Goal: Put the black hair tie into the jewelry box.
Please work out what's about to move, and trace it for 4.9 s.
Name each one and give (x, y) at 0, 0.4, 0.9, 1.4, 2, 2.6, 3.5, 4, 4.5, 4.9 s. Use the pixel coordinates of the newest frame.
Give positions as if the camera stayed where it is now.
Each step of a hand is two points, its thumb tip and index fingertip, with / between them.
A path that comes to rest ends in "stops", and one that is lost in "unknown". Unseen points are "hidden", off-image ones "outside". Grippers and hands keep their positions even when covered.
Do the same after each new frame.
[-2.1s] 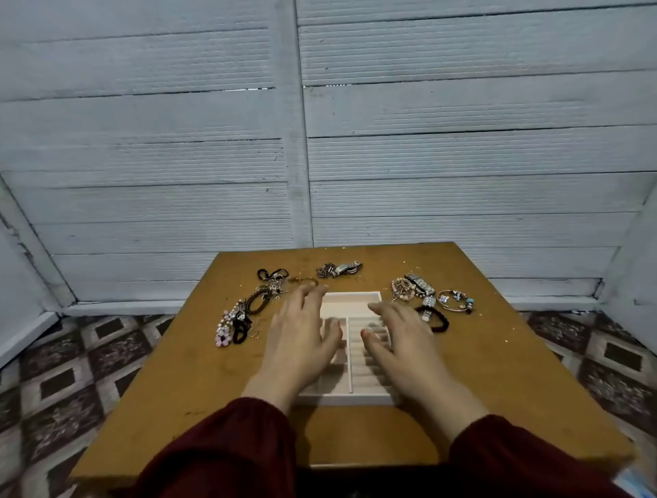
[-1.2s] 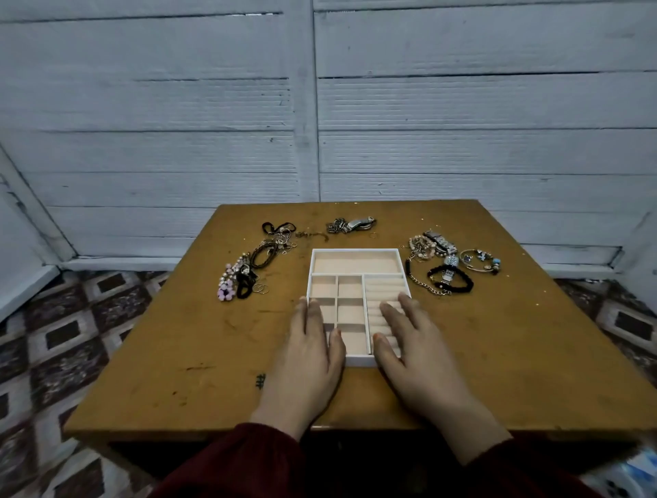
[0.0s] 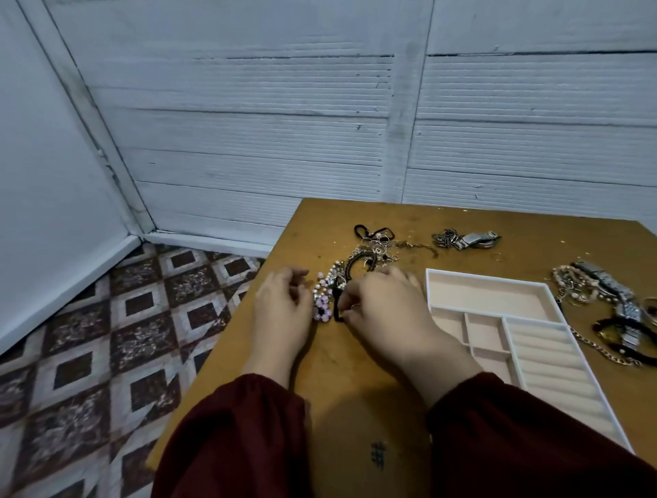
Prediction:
black cord hair tie: (338, 302) (342, 302) (355, 289) (368, 281) (369, 280) (368, 280) (373, 275) (422, 261) (519, 285) (571, 296)
thin rhinestone bracelet: (335, 274) (335, 274) (335, 274) (335, 274) (335, 274) (337, 287) (335, 288) (353, 274) (441, 275) (472, 298)
left hand: (300, 285)/(306, 273) (306, 282)/(313, 271) (305, 281)/(313, 271) (327, 290)/(325, 288) (328, 282)/(329, 283) (329, 292)/(328, 290) (328, 269)/(331, 262) (358, 241)/(350, 238) (451, 235)/(442, 232) (482, 256)/(475, 252)
right hand: (343, 301)/(335, 295) (344, 307)/(335, 298) (364, 265)/(362, 261) (381, 251)/(376, 246) (381, 252)/(376, 246) (379, 252)/(374, 247) (385, 245)/(382, 241) (438, 223)/(436, 218) (554, 248)/(547, 242) (615, 258)/(610, 252)

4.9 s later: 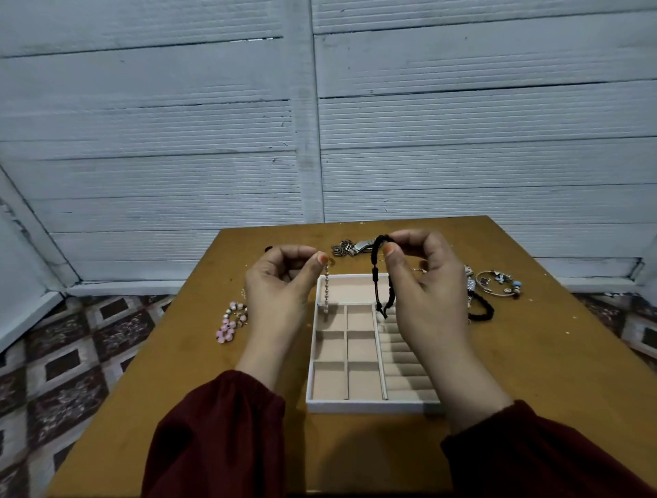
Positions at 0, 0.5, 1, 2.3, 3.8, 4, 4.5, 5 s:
black cord hair tie: (383, 275) (391, 281) (392, 286) (376, 293) (355, 316) stops
thin rhinestone bracelet: (326, 290) (328, 312) (338, 321) stops
left hand: (324, 256)/(316, 253) (326, 283)/(322, 281) (340, 306)/(339, 308) (305, 349)/(297, 319) (305, 342)/(293, 308) stops
right hand: (389, 244)/(387, 240) (398, 251)/(397, 247) (399, 257)/(398, 254) (384, 264)/(380, 259) (361, 299)/(359, 299) (358, 305)/(358, 304) (372, 305)/(354, 309) (346, 311)/(342, 311)

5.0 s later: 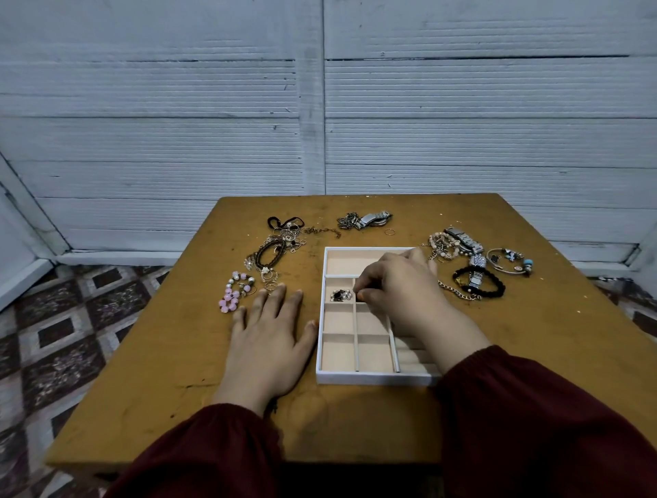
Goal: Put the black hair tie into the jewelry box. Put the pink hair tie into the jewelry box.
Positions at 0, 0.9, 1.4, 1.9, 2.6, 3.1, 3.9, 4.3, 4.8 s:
pink beaded hair tie: (235, 292) (235, 292) (235, 292) (235, 292) (238, 284) (214, 279) (213, 281) (216, 282) (243, 286)
thin metal ring: hidden hidden hidden hidden hidden hidden (243, 292) (260, 287) (339, 285)
left hand: (312, 314)/(299, 279) (313, 312)/(298, 278) (304, 310)/(300, 282) (227, 292)/(221, 272) (224, 283)/(227, 281) (197, 275)/(197, 272) (197, 273)/(202, 270) (204, 278)/(210, 274) (236, 278)/(247, 274)
right hand: (355, 284)/(350, 283) (370, 259)/(362, 254) (324, 273)/(314, 271) (271, 278)/(264, 267) (256, 276)/(253, 266) (242, 279)/(243, 271) (239, 277)/(237, 275) (266, 274)/(261, 276) (344, 276)/(343, 281)

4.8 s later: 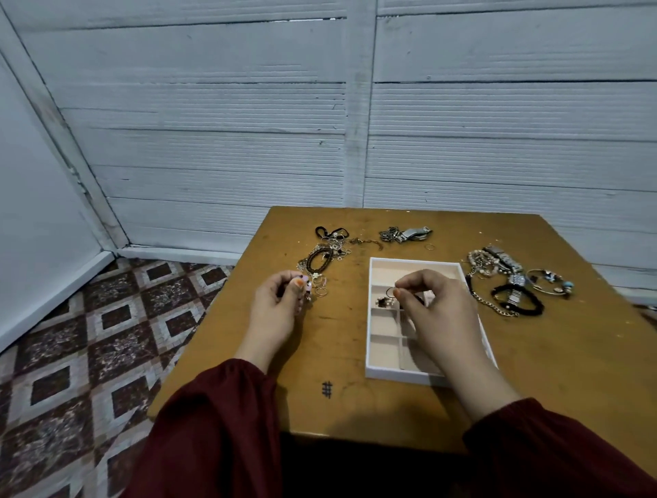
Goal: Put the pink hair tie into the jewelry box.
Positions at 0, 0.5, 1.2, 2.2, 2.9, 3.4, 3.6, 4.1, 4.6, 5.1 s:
pink beaded hair tie: (305, 287) (379, 268) (428, 304) (423, 322) (423, 326) (427, 330) (415, 325) (424, 333) (416, 327) (416, 327)
thin metal ring: (391, 293) (458, 301) (494, 313) (495, 315) (494, 316) (494, 315) (493, 316) (494, 316) (484, 312) (448, 290)
left hand: (299, 280)/(308, 277) (370, 250)/(379, 249) (419, 280)/(427, 281) (422, 316)/(410, 315) (421, 316)/(420, 294) (427, 320)/(424, 317) (433, 321)/(430, 317) (414, 320)/(431, 324) (365, 299)/(368, 283) (361, 313)/(357, 286)
right hand: (395, 285)/(396, 290) (467, 295)/(463, 287) (502, 314)/(505, 312) (502, 315)/(506, 312) (501, 314)/(506, 312) (500, 314)/(505, 313) (499, 315)/(505, 313) (501, 313)/(503, 314) (491, 310)/(494, 308) (453, 282)/(454, 283)

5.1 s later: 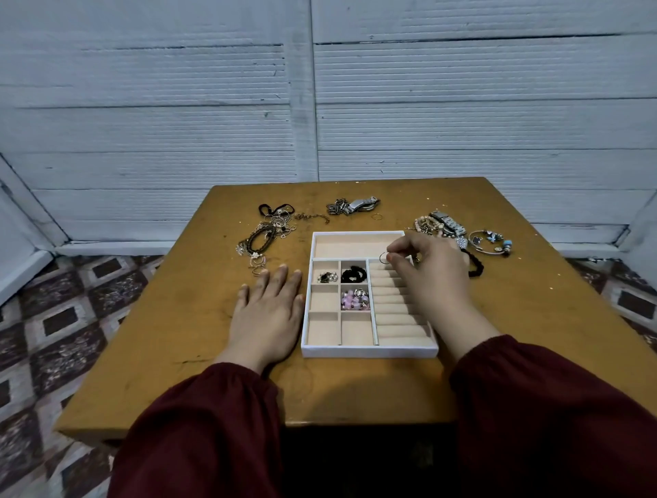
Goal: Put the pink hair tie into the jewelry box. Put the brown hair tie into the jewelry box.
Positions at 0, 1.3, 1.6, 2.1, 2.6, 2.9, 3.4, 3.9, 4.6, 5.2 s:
small pearl ornament: (257, 258) (257, 258) (257, 258) (257, 258) (257, 258) (257, 258) (257, 258) (262, 254) (276, 246) (280, 251)
left hand: (299, 290)/(296, 263) (300, 290)/(296, 263) (300, 290)/(296, 263) (296, 286)/(291, 265) (228, 261)/(233, 249) (224, 255)/(227, 240) (224, 253)/(225, 245) (226, 253)/(227, 245) (236, 247)/(233, 238) (254, 237)/(245, 240)
right hand: (390, 250)/(389, 250) (381, 255)/(374, 256) (382, 256)/(376, 259) (372, 242)/(361, 238) (279, 245)/(272, 238) (262, 247)/(261, 244) (263, 247)/(267, 249) (267, 241)/(273, 247) (284, 240)/(278, 238) (283, 241)/(279, 241)

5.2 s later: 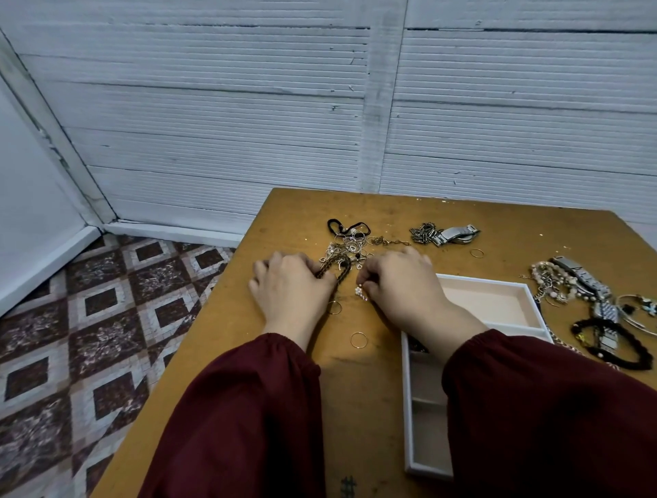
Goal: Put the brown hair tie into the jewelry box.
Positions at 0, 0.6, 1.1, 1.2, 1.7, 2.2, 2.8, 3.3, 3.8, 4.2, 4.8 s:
brown coiled hair tie: (337, 269) (311, 260) (286, 268) (291, 272) (293, 274) (300, 280) (377, 335) (448, 375) (449, 378) (435, 365) (439, 367)
thin metal ring: (335, 307) (335, 307) (335, 307) (332, 309) hidden hidden (448, 325) (578, 371) (574, 379) stops
left hand: (327, 267)/(314, 266) (302, 238)/(306, 237) (275, 249)/(277, 245) (276, 251)/(279, 245) (282, 252)/(286, 249) (289, 258)/(293, 256) (365, 310)/(374, 306) (434, 346)/(445, 341) (441, 351)/(453, 349) (426, 339)/(440, 334) (429, 344)/(457, 341)
right hand: (363, 276)/(356, 274) (360, 272)/(355, 270) (339, 289)/(333, 288) (327, 300)/(330, 293) (327, 307)/(332, 294) (330, 295)/(327, 289) (461, 331)/(467, 325) (603, 396)/(620, 383) (596, 398)/(625, 400) (598, 396)/(627, 403) (592, 394)/(621, 399)

